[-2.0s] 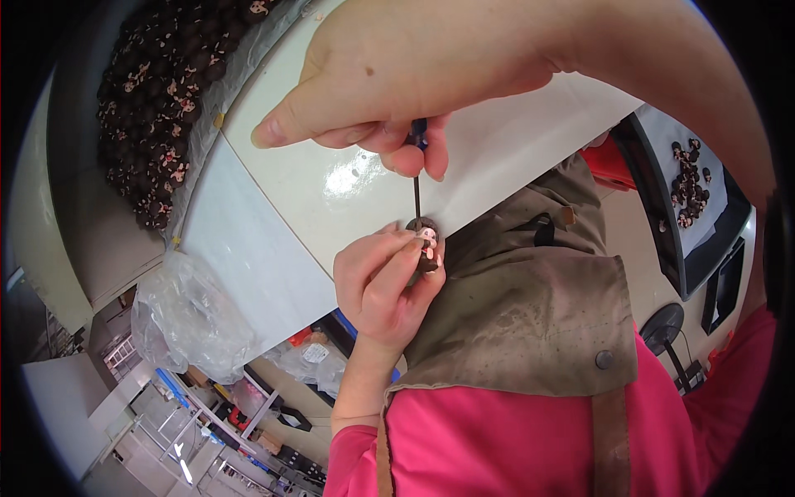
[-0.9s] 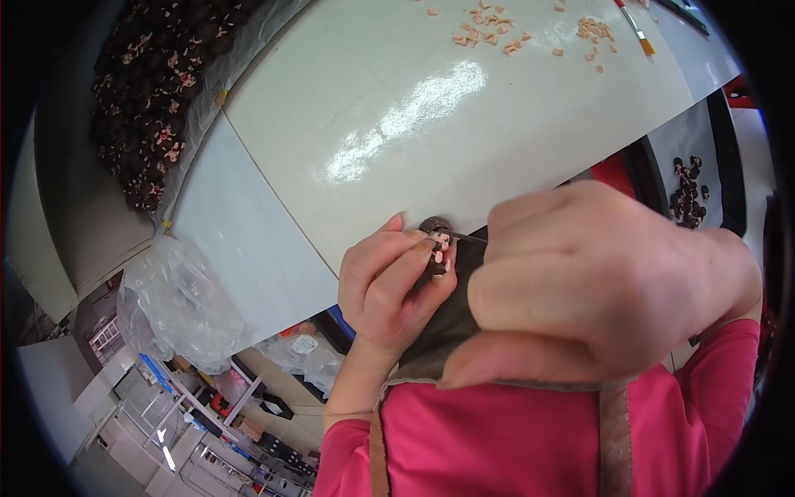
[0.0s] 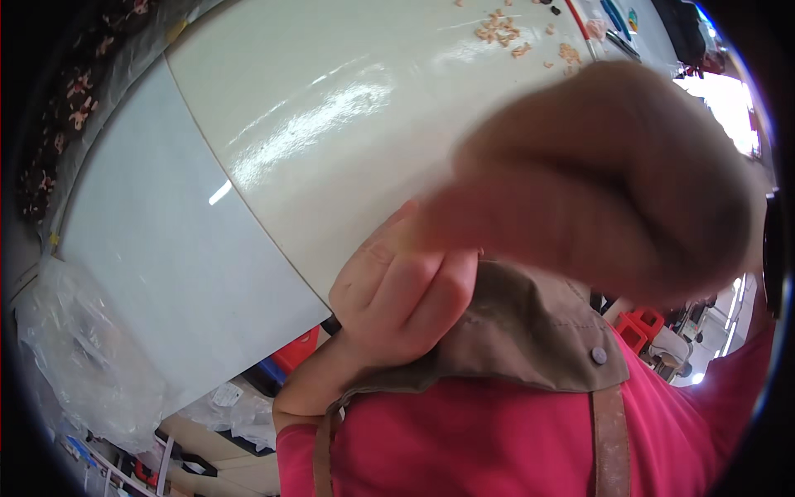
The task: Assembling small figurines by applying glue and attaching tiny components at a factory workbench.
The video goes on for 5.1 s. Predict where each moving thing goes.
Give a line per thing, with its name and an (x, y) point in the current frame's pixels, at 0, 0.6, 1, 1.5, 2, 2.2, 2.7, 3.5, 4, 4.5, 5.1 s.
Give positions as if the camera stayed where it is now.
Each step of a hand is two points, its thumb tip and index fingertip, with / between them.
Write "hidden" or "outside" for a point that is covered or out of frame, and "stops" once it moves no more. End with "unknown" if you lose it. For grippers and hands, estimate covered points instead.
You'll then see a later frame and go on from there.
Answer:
small brown monkey figurine: (473, 218) (483, 223) (487, 246) (490, 226) (481, 216) (480, 217) (480, 222) (484, 225) (484, 225) (481, 222) hidden
blue-handled screwdriver: (551, 181) (592, 116) (585, 181) (575, 225) (563, 198) (557, 186) (538, 153) (580, 198) (553, 203) (519, 211) hidden
left hand: (453, 238)/(459, 239) (489, 243)/(487, 227) (466, 241)/(489, 228) (487, 247)/(501, 227) (481, 246)/(488, 224) (451, 262)/(455, 242) (475, 239)/(490, 216) (474, 236)/(493, 216) (476, 236)/(492, 223) (477, 244)/(481, 222) (470, 254)/(469, 238)
right hand: (469, 304)/(495, 222) (602, 183)/(595, 129) (629, 248)/(620, 197) (582, 354)/(625, 292) (555, 344)/(606, 272) (542, 300)/(585, 234) (552, 205)/(585, 163) (623, 231)/(618, 205) (602, 225)/(601, 198) (570, 261)/(570, 232) (545, 190)/(547, 171)

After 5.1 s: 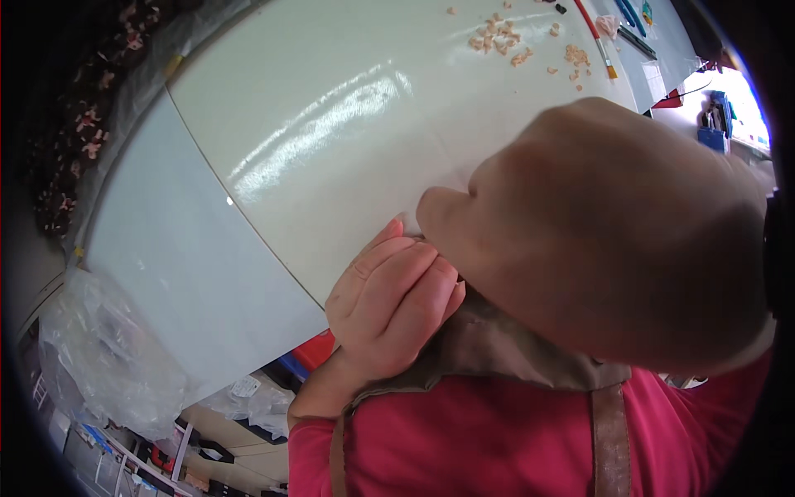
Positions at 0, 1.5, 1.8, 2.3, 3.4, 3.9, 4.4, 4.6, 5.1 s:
small brown monkey figurine: hidden (522, 271) (680, 261) (652, 176) (550, 263) (541, 263) (547, 258) (550, 268) (555, 274)
blue-handled screwdriver: hidden hidden (722, 260) (679, 22) hidden hidden hidden hidden hidden
left hand: (448, 277)/(444, 265) (506, 275)/(539, 284) (655, 282)/(697, 290) (643, 198)/(658, 165) (558, 278)/(535, 233) (547, 272)/(534, 229) (554, 274)/(536, 231) (556, 281)/(539, 234) (563, 292)/(545, 232)
right hand: (507, 232)/(512, 211) (648, 249)/(623, 233) (726, 276)/(718, 252) (687, 35)/(680, 26) (568, 261)/(555, 228) (553, 259)/(548, 238) (556, 263)/(558, 233) (556, 269)/(562, 243) (555, 281)/(560, 253)

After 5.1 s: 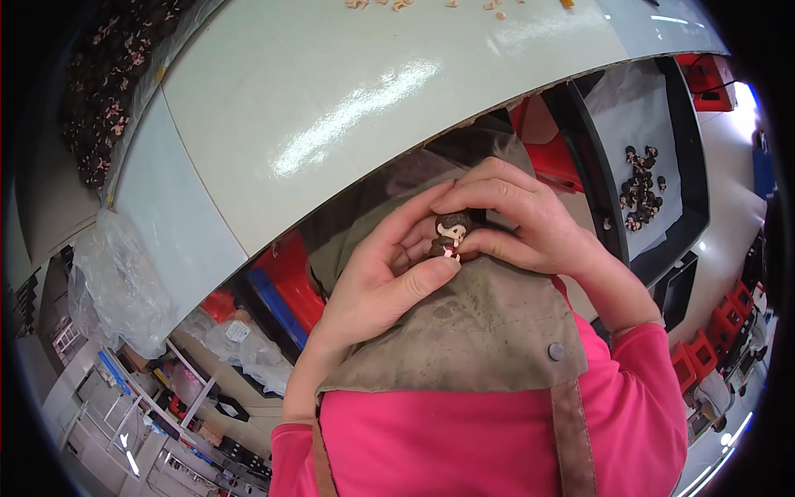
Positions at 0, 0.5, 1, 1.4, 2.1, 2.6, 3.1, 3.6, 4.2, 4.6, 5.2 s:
small brown monkey figurine: (448, 236) (436, 223) (426, 230) (427, 237) (418, 255) (409, 239) (424, 250) (418, 253) (414, 258) (420, 252) (388, 241)
left hand: (452, 259)/(445, 185) (455, 256)/(430, 175) (448, 259)/(422, 186) (439, 263)/(429, 198) (416, 275)/(432, 223) (414, 272)/(415, 195) (439, 282)/(414, 203) (440, 288)/(405, 215) (435, 291)/(399, 218) (439, 286)/(406, 207) (401, 280)/(382, 186)
right hand: (461, 249)/(444, 206) (455, 231)/(442, 188) (447, 234)/(438, 203) (451, 238)/(425, 191) (431, 267)/(406, 231) (431, 251)/(391, 197) (443, 253)/(399, 211) (435, 253)/(387, 217) (429, 253)/(388, 233) (434, 246)/(393, 226) unknown

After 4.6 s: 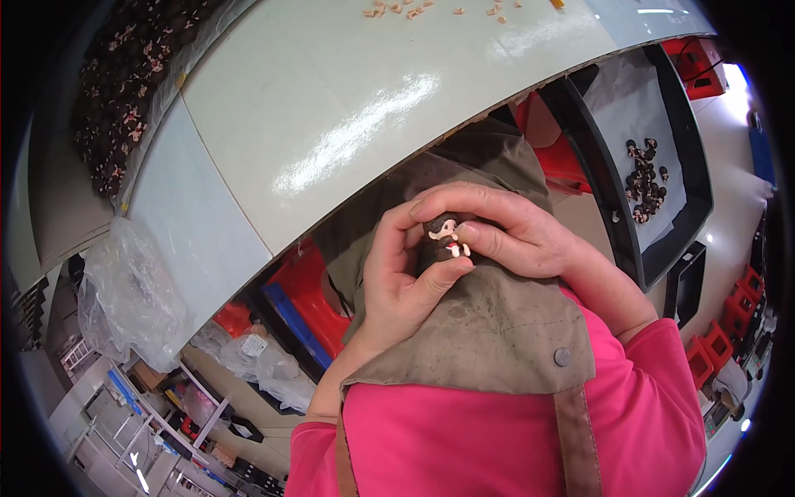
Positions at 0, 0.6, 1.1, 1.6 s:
small brown monkey figurine: (447, 237) (417, 226) (375, 239) (376, 240)
white glue bottle with yellow tip: hidden hidden outside (549, 118)
left hand: (467, 267)/(430, 198) (432, 262)/(409, 177) (387, 275)/(358, 189) (385, 270)/(368, 189)

